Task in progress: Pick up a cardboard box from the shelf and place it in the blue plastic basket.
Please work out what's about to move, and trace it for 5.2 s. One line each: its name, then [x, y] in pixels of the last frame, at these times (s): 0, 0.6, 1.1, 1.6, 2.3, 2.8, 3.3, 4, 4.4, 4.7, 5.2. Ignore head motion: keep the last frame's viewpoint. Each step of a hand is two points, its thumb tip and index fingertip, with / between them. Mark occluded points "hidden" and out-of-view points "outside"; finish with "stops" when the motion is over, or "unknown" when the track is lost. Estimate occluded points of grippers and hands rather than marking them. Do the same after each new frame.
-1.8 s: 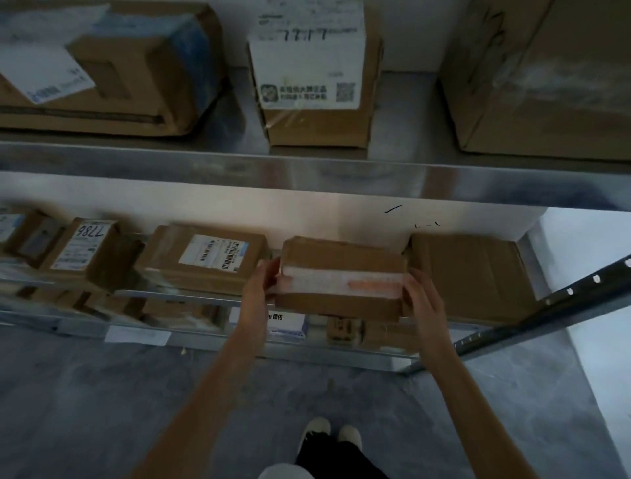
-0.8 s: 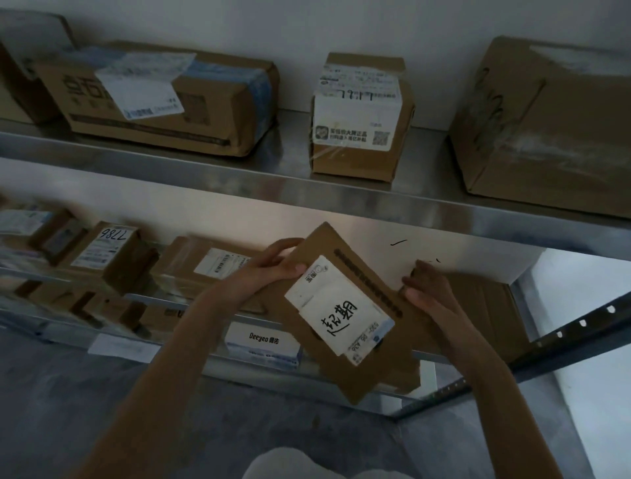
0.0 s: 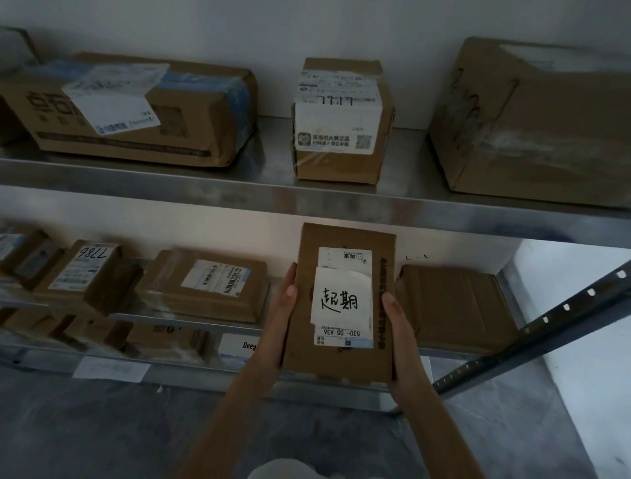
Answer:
flat cardboard box with printed logo and handwritten note: [342, 304] [348, 310] [459, 391] outside outside outside outside outside outside outside outside
left hand: [306, 286]/[301, 268] [303, 294]/[314, 278] unknown
right hand: [379, 295]/[367, 285] [404, 309]/[366, 305] unknown

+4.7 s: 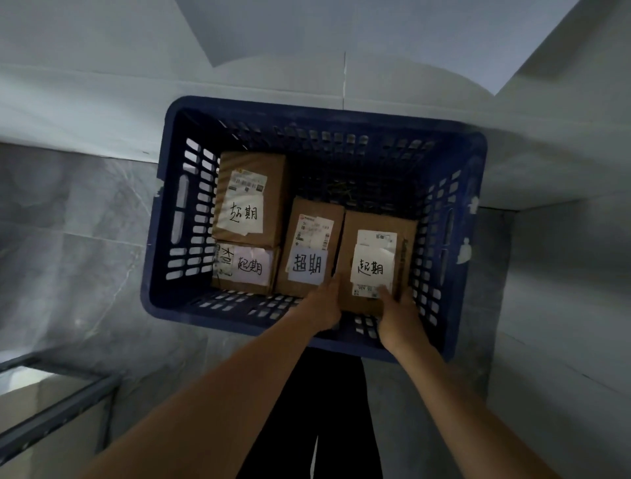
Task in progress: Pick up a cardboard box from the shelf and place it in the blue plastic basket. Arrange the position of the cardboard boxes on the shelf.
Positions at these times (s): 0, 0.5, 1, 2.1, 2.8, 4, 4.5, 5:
flat cardboard box with printed logo and handwritten note: [375, 262] [372, 266] [347, 413] hidden hidden hidden hidden hidden
left hand: [334, 310]/[334, 272] [313, 294]/[309, 259] [11, 311]/outside unknown
right hand: [378, 301]/[387, 279] [377, 305]/[380, 283] [178, 200]/[165, 90] unknown

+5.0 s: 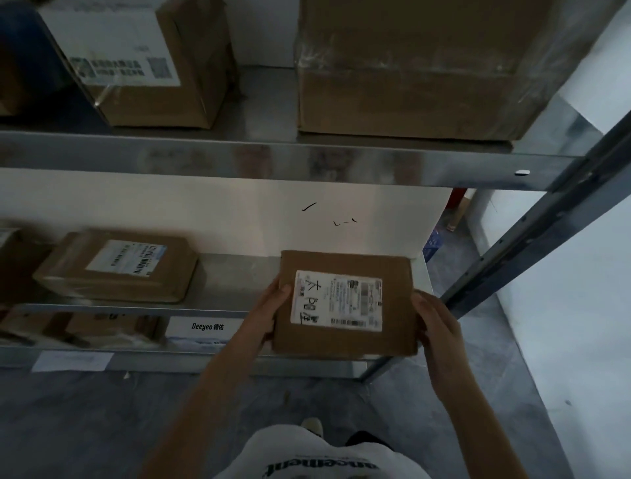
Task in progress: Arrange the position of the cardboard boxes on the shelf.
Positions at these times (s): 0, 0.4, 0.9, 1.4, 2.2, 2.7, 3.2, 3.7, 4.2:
plain cardboard box with white shipping label: [345, 304] [357, 317] [369, 279] [375, 276] [344, 301] hidden hidden hidden hidden
left hand: [292, 286]/[295, 281] [294, 272]/[305, 315] [316, 268]/[327, 267] [302, 269]/[313, 266] [129, 360]/[102, 328] outside outside outside outside
right hand: [413, 297]/[401, 294] [408, 283]/[402, 297] [411, 285]/[415, 274] [413, 272]/[426, 258] [160, 356]/[179, 310] outside outside outside outside

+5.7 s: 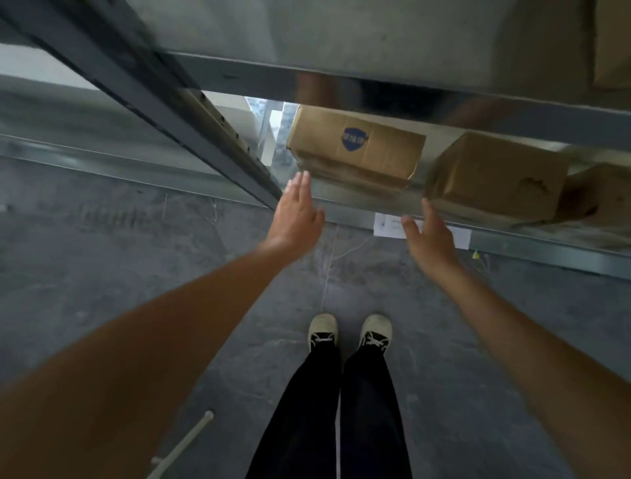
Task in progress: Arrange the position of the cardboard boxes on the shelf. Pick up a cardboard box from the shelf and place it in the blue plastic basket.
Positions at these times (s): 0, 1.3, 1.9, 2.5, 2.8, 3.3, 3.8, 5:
long narrow cardboard box with handwritten note: [355, 148] [384, 215] [374, 240] [315, 240] [319, 272] [310, 303] [576, 464] hidden
left hand: [318, 208]/[303, 172] [301, 197]/[317, 199] [339, 202]/[333, 184] [296, 240]/[314, 242] [289, 271]/[308, 267] [258, 309]/[292, 302] outside/[398, 353] unknown
right hand: [405, 216]/[423, 198] [465, 191]/[460, 181] [430, 262]/[423, 266] [343, 273]/[338, 264] [338, 282]/[345, 269] [328, 327]/[365, 282] outside unknown

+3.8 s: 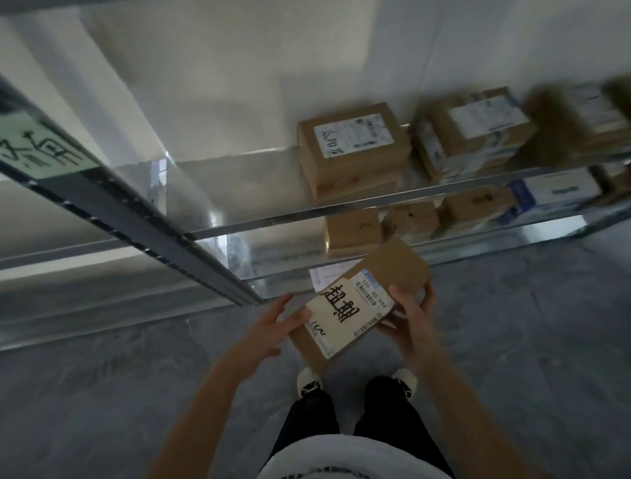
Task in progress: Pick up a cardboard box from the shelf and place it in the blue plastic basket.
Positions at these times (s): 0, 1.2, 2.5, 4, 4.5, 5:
long narrow cardboard box with handwritten note: [358, 301] outside outside outside outside outside
left hand: [309, 308]/[294, 291] outside outside outside outside outside
right hand: [383, 290]/[412, 271] outside outside outside outside outside

